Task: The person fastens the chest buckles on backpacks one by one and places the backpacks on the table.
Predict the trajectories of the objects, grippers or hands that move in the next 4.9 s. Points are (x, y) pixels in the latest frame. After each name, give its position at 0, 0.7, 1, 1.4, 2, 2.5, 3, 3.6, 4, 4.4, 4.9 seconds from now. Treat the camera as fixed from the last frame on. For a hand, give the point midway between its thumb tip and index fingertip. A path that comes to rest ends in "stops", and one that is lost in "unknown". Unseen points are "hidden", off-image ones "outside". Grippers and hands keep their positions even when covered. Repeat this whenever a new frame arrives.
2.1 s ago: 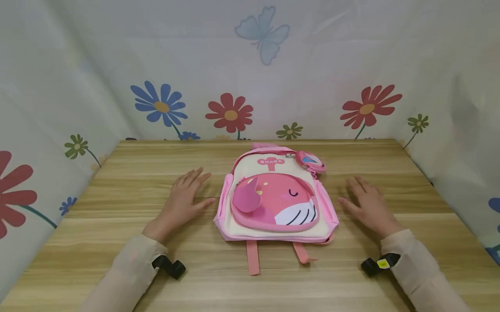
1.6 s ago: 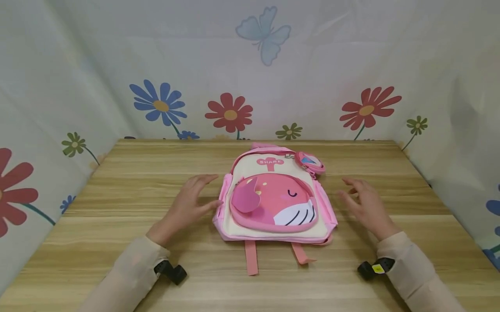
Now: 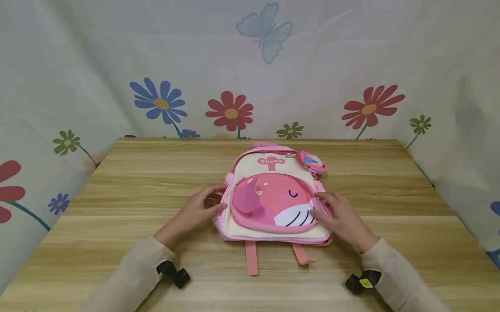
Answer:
pink and cream whale backpack: (274, 196) (274, 193) (273, 190) (270, 187) (264, 185) (258, 182) (254, 180) (251, 179) (256, 177) (261, 177) (266, 178)
left hand: (224, 195) (225, 180) (226, 172) (228, 165) (231, 155) (238, 148) (244, 143) (251, 137) (260, 137) (266, 136) (273, 137)
right hand: (306, 202) (306, 202) (305, 201) (301, 201) (291, 201) (284, 200) (274, 203) (263, 205) (267, 204) (295, 186) (310, 137)

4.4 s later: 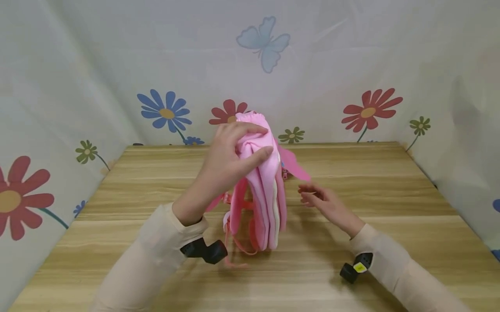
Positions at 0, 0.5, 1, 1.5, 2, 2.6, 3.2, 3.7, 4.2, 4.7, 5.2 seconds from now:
pink and cream whale backpack: (261, 180) (265, 181) (270, 182) (271, 179) (273, 178) (277, 179) (277, 181) (276, 181) (279, 181) (293, 178) (301, 177)
left hand: (264, 142) (271, 142) (270, 131) (263, 133) (242, 149) (228, 176) (251, 199) (266, 206) (270, 206) (276, 205) (280, 207)
right hand: (295, 189) (306, 141) (268, 137) (267, 140) (269, 141) (275, 142) (274, 144) (270, 145) (275, 144) (298, 141) (315, 146)

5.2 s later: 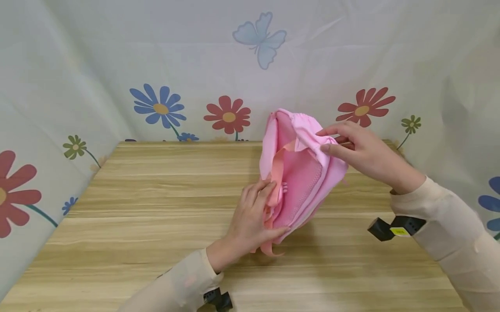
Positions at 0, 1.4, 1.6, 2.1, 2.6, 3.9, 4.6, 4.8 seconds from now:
pink and cream whale backpack: (298, 174) (284, 189) (282, 191) (280, 196) stops
left hand: (277, 204) (273, 217) (273, 218) (275, 220) (268, 209) (248, 203) stops
right hand: (312, 143) (323, 187) (322, 193) (321, 203) (324, 197) (270, 192) (253, 197) (253, 197)

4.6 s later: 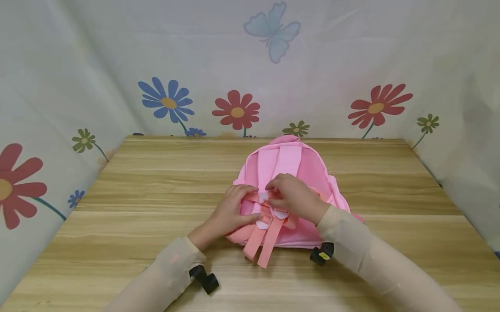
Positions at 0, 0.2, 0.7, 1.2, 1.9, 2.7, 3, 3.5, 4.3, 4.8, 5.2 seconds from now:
left hand: (255, 202) (255, 201) (256, 201) (263, 200) (277, 201) (266, 197) (264, 197) (263, 200) stops
right hand: (262, 196) (262, 196) (266, 191) (278, 187) (291, 191) (290, 197) (288, 200) (283, 203) (281, 203) stops

